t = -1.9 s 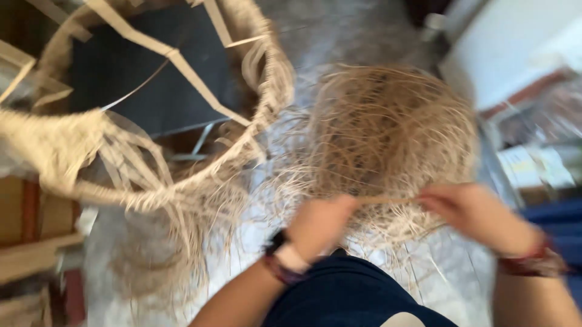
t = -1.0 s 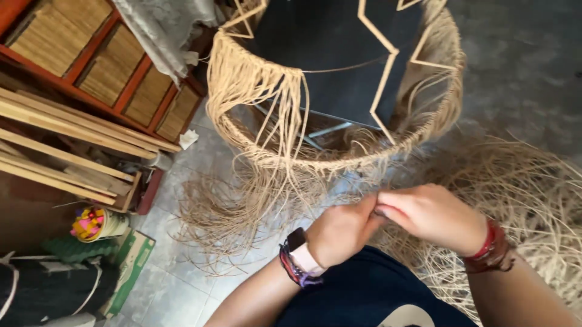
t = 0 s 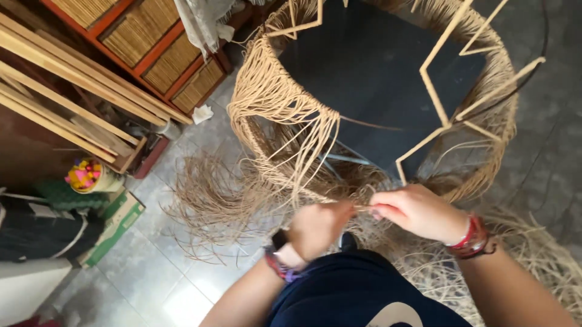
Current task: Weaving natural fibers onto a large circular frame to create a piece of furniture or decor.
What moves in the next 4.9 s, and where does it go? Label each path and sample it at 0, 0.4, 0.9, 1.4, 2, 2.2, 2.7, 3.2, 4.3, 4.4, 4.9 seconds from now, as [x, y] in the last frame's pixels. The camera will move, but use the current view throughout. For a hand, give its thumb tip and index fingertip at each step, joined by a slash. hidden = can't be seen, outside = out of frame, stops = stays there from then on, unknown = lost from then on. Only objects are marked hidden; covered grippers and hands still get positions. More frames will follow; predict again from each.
tan fiber strand: [362, 208] [367, 183] [362, 172] [375, 179] [350, 92] [345, 105] [393, 147] [399, 143] [377, 155] [375, 156] [371, 158]
left hand: [350, 214]/[349, 213] [342, 181]/[336, 182] [323, 179]/[323, 175] [373, 200]/[359, 167] [374, 164]/[381, 145] [370, 142]/[371, 112] [398, 178]/[402, 176] [392, 136]/[385, 128] [384, 180]/[383, 191] [386, 212]/[381, 227] [391, 213]/[390, 216]
right hand: [376, 210]/[366, 207] [412, 186]/[418, 196] [415, 170]/[395, 166] [419, 165]/[409, 164] [407, 112]/[397, 93] [383, 126]/[380, 126] [396, 159]/[384, 155] [403, 148]/[399, 147] [381, 149]/[380, 155] [384, 150]/[382, 155] [377, 150]/[373, 156]

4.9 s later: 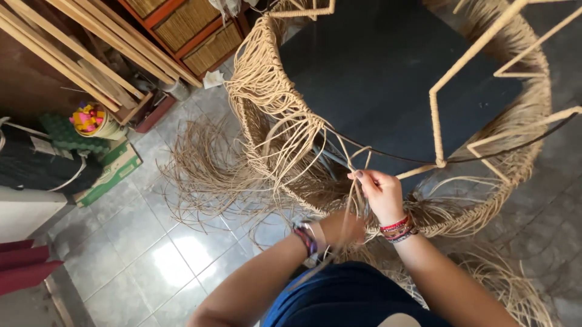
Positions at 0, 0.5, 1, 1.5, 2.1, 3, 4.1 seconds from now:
left hand: [360, 238]/[359, 241] [359, 200]/[354, 199] [348, 226]/[345, 229] [364, 205]/[361, 219] [325, 261]/[313, 261] [356, 203]/[363, 206] [335, 86]/[338, 103]
right hand: [358, 172]/[353, 178] [355, 171]/[351, 179] [360, 188]/[355, 180] [356, 183]/[349, 181] [359, 181]/[347, 179] [359, 182]/[348, 177] [369, 202]/[360, 203]

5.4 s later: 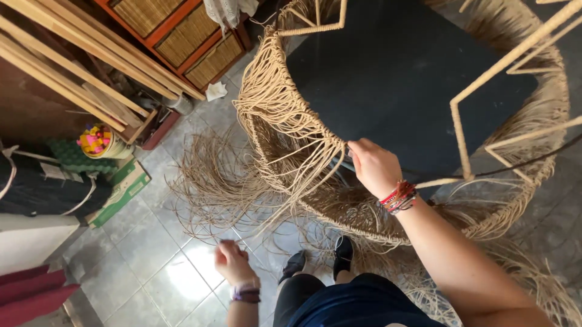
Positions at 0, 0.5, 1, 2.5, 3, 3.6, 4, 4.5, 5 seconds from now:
tan fiber strand: [318, 177] [343, 185] hidden hidden hidden hidden hidden hidden hidden
left hand: [224, 245]/[234, 246] [323, 226]/[325, 233] outside outside outside outside outside outside outside
right hand: [354, 153]/[349, 147] [372, 269]/[379, 247] outside outside outside outside outside outside outside

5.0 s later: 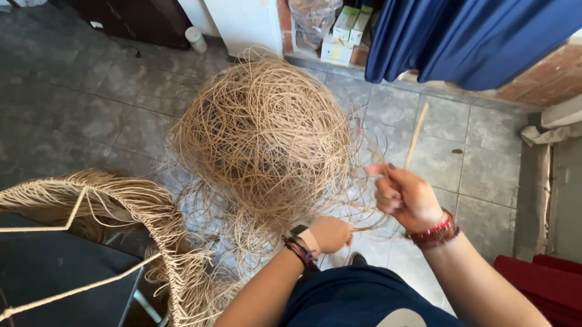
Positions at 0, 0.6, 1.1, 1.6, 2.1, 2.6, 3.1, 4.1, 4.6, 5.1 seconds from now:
tan fiber strand: [382, 218] [411, 193] [425, 203] [435, 200] [405, 223] [420, 222] [415, 220] [430, 235] [403, 227] [342, 237]
left hand: [348, 237]/[344, 244] [377, 244]/[385, 235] [383, 256]/[383, 251] [390, 248]/[399, 240] [403, 183]/[412, 181] [418, 206]/[420, 200] [403, 208]/[407, 207] [391, 248]/[396, 249] [381, 243]/[385, 242] [339, 257]/[333, 243]
right hand: [391, 167]/[371, 170] [396, 188]/[383, 202] [416, 196]/[397, 204] [431, 190]/[409, 193] [398, 242]/[390, 253] [407, 237]/[401, 253] [433, 238]/[422, 242] [463, 244]/[460, 246] [427, 228]/[438, 233] [355, 230]/[348, 229]

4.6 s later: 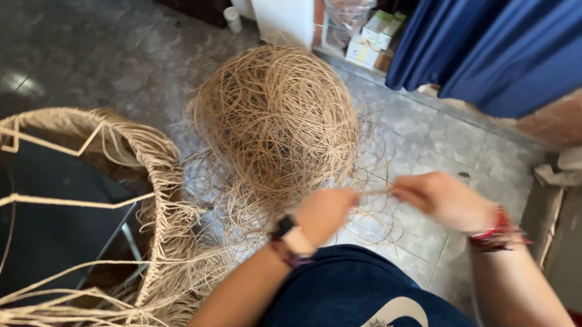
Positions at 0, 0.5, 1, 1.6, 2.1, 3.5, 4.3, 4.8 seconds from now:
tan fiber strand: [375, 193] [316, 191] [229, 212] [133, 251] [85, 254] [53, 240] [49, 225] [58, 221]
left hand: [350, 202]/[355, 205] [309, 208]/[308, 198] [226, 235]/[230, 236] [127, 308]/[139, 309] [95, 298]/[102, 297] [72, 238]/[71, 240] [23, 229]/[24, 234] [60, 224]/[61, 231]
right hand: [395, 196]/[405, 203] [329, 185]/[324, 186] [242, 198]/[240, 200] [141, 204]/[149, 207] [76, 212]/[84, 223] [35, 237]/[6, 248] [65, 220]/[68, 219] [46, 214]/[38, 226]

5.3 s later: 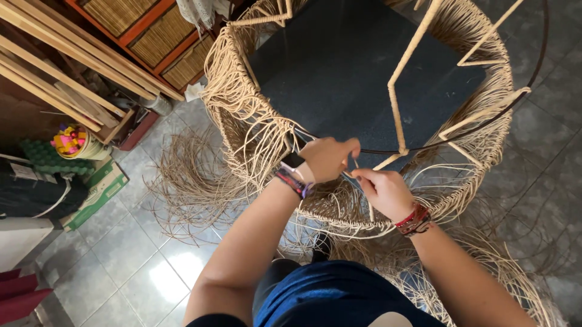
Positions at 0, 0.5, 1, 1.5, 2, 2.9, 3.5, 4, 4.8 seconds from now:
tan fiber strand: [352, 171] [350, 178] [346, 170] [339, 175] [340, 178] [338, 182] [334, 183] [328, 175] [328, 179]
left hand: [344, 167]/[349, 155] [350, 164]/[358, 158] [340, 185]/[342, 181] [332, 197]/[334, 196] [327, 215]/[323, 222] [321, 217]/[315, 226] [319, 232]/[317, 243] [312, 188]/[308, 191] [328, 219]/[323, 222]
right hand: [362, 179]/[355, 175] [358, 181]/[347, 178] [351, 188]/[345, 186] [348, 187]/[342, 184] [350, 185]/[340, 183] [349, 186]/[341, 185] [343, 186]/[337, 181] [335, 183]/[329, 177] [331, 182]/[327, 178]

